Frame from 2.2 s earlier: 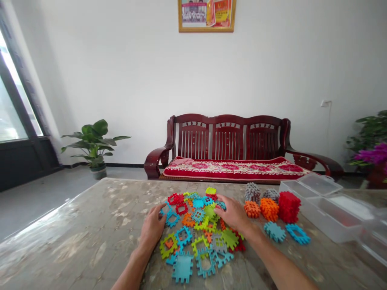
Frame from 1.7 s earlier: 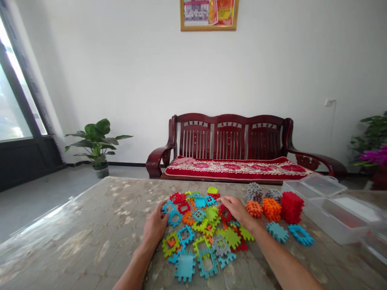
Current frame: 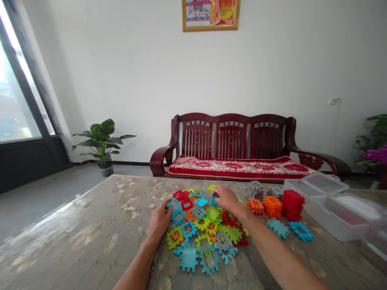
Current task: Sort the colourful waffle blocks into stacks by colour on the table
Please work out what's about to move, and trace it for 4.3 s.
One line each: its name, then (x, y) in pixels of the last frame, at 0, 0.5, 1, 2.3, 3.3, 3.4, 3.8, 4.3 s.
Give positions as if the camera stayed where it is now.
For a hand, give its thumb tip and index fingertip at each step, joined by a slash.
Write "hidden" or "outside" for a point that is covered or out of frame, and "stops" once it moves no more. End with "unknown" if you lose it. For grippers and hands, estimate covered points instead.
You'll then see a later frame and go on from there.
blue square frame waffle block: (213, 201) (230, 212) (231, 211) (296, 217) (300, 227) (300, 227) (304, 229) (304, 229)
right hand: (217, 198)/(212, 197) (236, 211)/(230, 203) (231, 216)/(231, 200) (293, 220)/(299, 205) (301, 231)/(302, 216) (303, 231)/(301, 213) (280, 233)/(279, 214) (276, 229)/(276, 214)

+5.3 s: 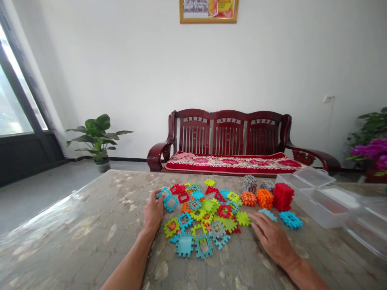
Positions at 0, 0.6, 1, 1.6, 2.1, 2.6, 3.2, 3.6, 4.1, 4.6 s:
blue open frame waffle block: (164, 194) (162, 195) (167, 194) (171, 198) stops
blue solid square waffle block: (224, 193) (224, 193) (224, 193) (224, 193) (224, 193) (225, 196) (223, 202) (223, 201) (227, 204) (232, 208)
left hand: (162, 195)/(161, 192) (160, 196)/(160, 192) (167, 199)/(165, 189) (165, 201)/(168, 194) stops
right hand: (254, 224)/(247, 216) (255, 226)/(246, 221) (254, 227)/(245, 223) (245, 217)/(235, 214) (229, 195)/(221, 187) (227, 191)/(223, 189) (228, 207)/(225, 199) (224, 206)/(223, 195) (229, 210)/(228, 199) (235, 213)/(234, 203)

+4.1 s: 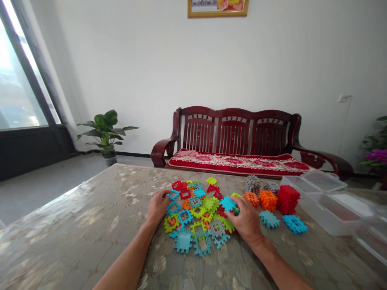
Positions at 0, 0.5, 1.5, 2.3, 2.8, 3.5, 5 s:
blue solid square waffle block: (228, 204) (233, 208) (279, 207) (273, 213) (292, 216) (290, 218) (296, 221)
right hand: (230, 210)/(230, 199) (236, 214)/(236, 203) (279, 212)/(282, 201) (275, 218)/(277, 202) (295, 218)/(299, 207) (288, 218)/(299, 209) (261, 215)/(255, 208)

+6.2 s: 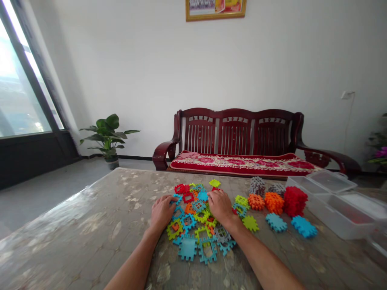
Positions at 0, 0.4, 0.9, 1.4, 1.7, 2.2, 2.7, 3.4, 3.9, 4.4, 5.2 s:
blue solid square waffle block: (203, 196) (203, 196) (233, 201) (242, 210) (242, 212) (267, 204) (308, 218) (300, 220) (303, 223) stops
right hand: (210, 197)/(207, 196) (206, 199)/(205, 199) (239, 198)/(233, 191) (242, 214)/(244, 201) (244, 217)/(245, 203) (268, 211)/(267, 200) (308, 223)/(309, 211) (298, 226)/(304, 213) (301, 226)/(307, 211) (273, 226)/(265, 212) (237, 249)/(229, 228)

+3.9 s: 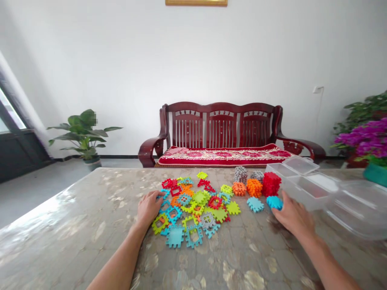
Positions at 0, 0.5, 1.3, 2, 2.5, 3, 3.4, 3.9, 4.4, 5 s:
light blue pentagon frame waffle block: (224, 197) (224, 197) (224, 197) (224, 197) (224, 197) (224, 197) (226, 191) (222, 198) (222, 196) (257, 197)
right hand: (276, 205)/(281, 192) (253, 208)/(246, 197) (221, 231)/(214, 214) (169, 232)/(171, 206) (218, 197)/(211, 187) (227, 200)/(225, 190) (228, 197)/(228, 183) (220, 202)/(223, 186) (221, 201)/(224, 185) (257, 202)/(259, 185)

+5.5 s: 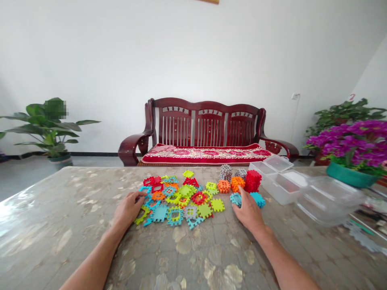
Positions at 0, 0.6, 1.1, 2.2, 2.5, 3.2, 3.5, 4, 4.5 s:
red pentagon frame waffle block: (199, 198) (199, 198) (199, 198) (192, 195) (193, 194) (222, 173) (254, 168) (254, 173) (253, 173)
right hand: (237, 203)/(238, 187) (231, 203)/(228, 188) (199, 217)/(204, 196) (197, 196)/(195, 190) (193, 200)/(194, 191) (222, 177)/(225, 170) (252, 170)/(259, 165) (254, 170)/(260, 165) (201, 196)/(196, 191)

